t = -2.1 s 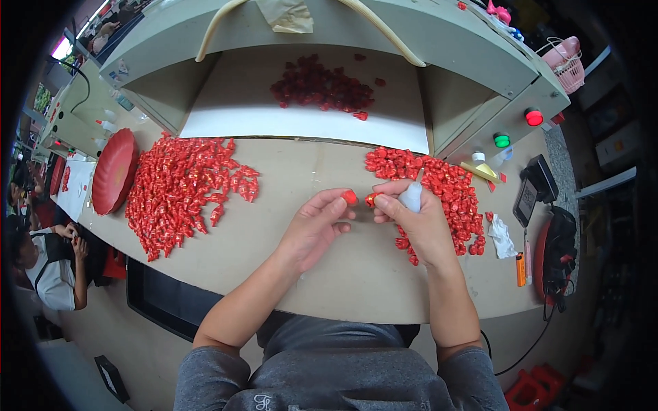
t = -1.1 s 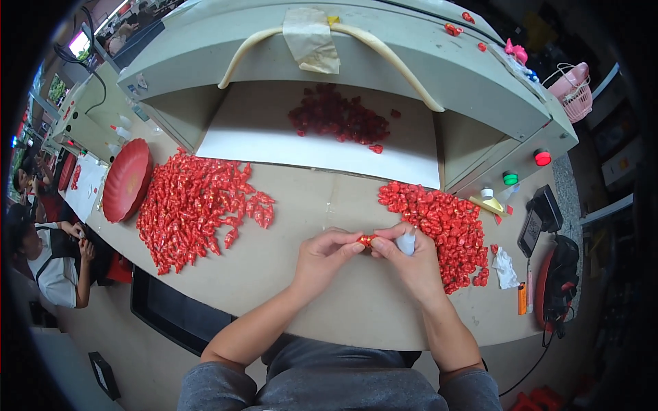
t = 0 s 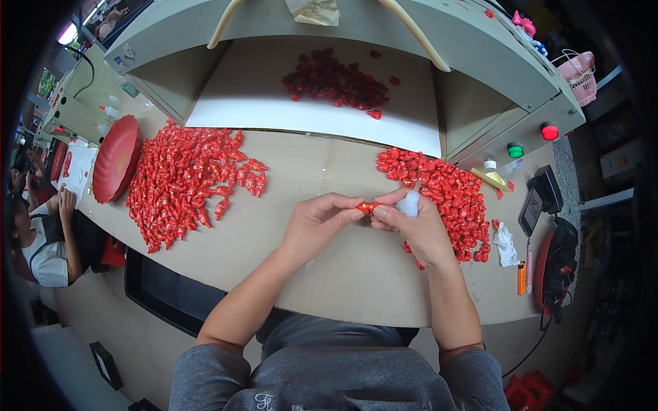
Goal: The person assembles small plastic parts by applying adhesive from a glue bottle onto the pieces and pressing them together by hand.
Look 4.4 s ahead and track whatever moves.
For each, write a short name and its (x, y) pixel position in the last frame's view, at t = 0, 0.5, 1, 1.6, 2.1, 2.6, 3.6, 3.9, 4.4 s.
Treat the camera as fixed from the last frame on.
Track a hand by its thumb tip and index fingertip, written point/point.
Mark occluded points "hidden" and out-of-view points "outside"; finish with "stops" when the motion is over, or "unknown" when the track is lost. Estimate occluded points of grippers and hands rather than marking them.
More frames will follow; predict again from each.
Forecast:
small white glue bottle: (409, 203) (408, 204) (415, 207) (402, 203) (410, 207) (401, 207) (426, 200) (414, 195) (418, 200)
red plastic cap piece: (363, 208) (365, 210) (371, 213) (358, 209) (369, 211) (356, 212) (295, 189) (289, 189) (279, 187)
red and gold plastic piece: (371, 209) (372, 211) (380, 213) (366, 208) (375, 211) (363, 211) (302, 190) (297, 190) (289, 191)
red plastic cap piece: (375, 114) (375, 114) (375, 114) (375, 114) (375, 114) (375, 114) (375, 114) (375, 114) (356, 181)
left hand: (356, 211)/(359, 203) (359, 219)/(361, 208) (364, 219)/(366, 211) (354, 218)/(358, 208) (362, 219)/(363, 210) (352, 219)/(353, 210) (292, 195)/(291, 183) (367, 121)/(369, 107) (350, 179)/(365, 173)
right hand: (380, 206)/(379, 203) (379, 208)/(379, 206) (385, 213)/(385, 209) (373, 208)/(372, 204) (380, 210)/(379, 207) (372, 212)/(370, 208) (396, 194)/(389, 186) (392, 199)/(403, 193) (427, 204)/(416, 199)

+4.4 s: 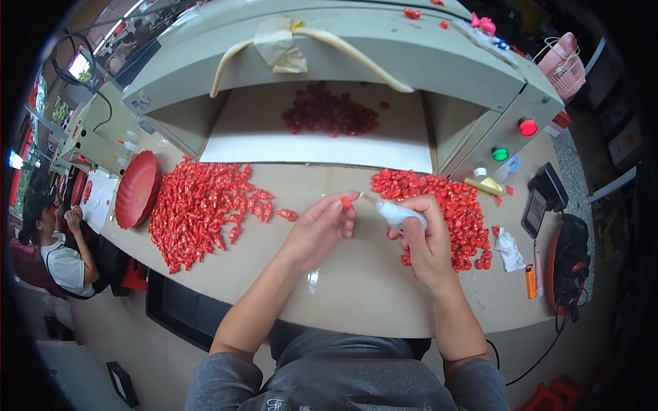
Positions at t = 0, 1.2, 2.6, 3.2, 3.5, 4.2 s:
small white glue bottle: (399, 215) (381, 233) (384, 231) (383, 233) (411, 206) (401, 221)
red plastic cap piece: (347, 203) (336, 231) (339, 225) (337, 223) (323, 212) (343, 224)
red and gold plastic piece: hidden hidden hidden hidden (385, 235) (368, 222)
left hand: (341, 202)/(356, 195) (326, 221)/(338, 232) (330, 230)/(334, 221) (333, 233)/(330, 218) (317, 218)/(323, 211) (329, 227)/(342, 221)
right hand: (406, 218)/(400, 214) (365, 239)/(378, 228) (366, 238)/(385, 226) (366, 238)/(383, 228) (402, 205)/(413, 206) (377, 216)/(372, 213)

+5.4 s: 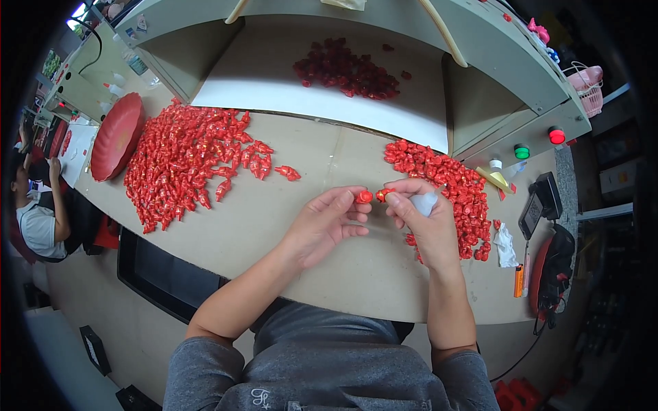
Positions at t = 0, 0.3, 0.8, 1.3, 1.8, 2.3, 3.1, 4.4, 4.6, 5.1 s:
small white glue bottle: (425, 202) (423, 204) (418, 206) (417, 207) (409, 209) (408, 208) (407, 206) (396, 201) stops
red plastic cap piece: (364, 196) (364, 198) (368, 202) (368, 204) (362, 207) (363, 206) (360, 203) (348, 190) (360, 187) (356, 187)
red and gold plastic piece: (382, 195) (381, 197) (377, 201) (377, 203) (372, 205) (372, 203) (369, 200) (356, 194) (370, 192) (366, 191)
left hand: (351, 198)/(364, 189) (353, 199)/(364, 190) (359, 211)/(363, 197) (356, 210)/(362, 198) (353, 212)/(357, 201) (352, 211)/(358, 202) (353, 208)/(357, 199) (338, 198)/(342, 183) (355, 197)/(357, 182) (349, 189)/(352, 180)
right hand: (392, 195)/(389, 189) (392, 196)/(389, 191) (385, 199)/(387, 197) (383, 204)/(383, 199) (376, 206)/(376, 205) (375, 206)/(376, 202) (373, 202)/(374, 200) (365, 198)/(361, 190) (377, 197)/(371, 190) (372, 198)/(369, 189)

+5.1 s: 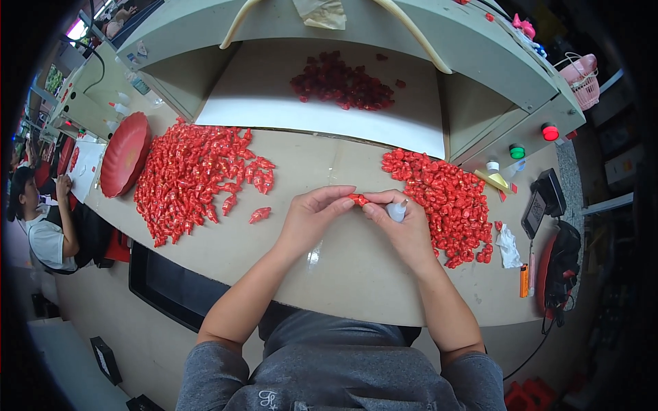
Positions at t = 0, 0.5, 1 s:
small white glue bottle: (396, 211) (397, 210) (380, 212)
red plastic cap piece: (355, 198) (356, 201) (342, 205)
red and gold plastic piece: (363, 201) (364, 204) (350, 208)
left hand: (347, 201)/(351, 191) (348, 204)/(353, 197) (339, 210)/(341, 202)
right hand: (369, 208)/(366, 200) (369, 208)/(368, 198) (353, 217)/(351, 203)

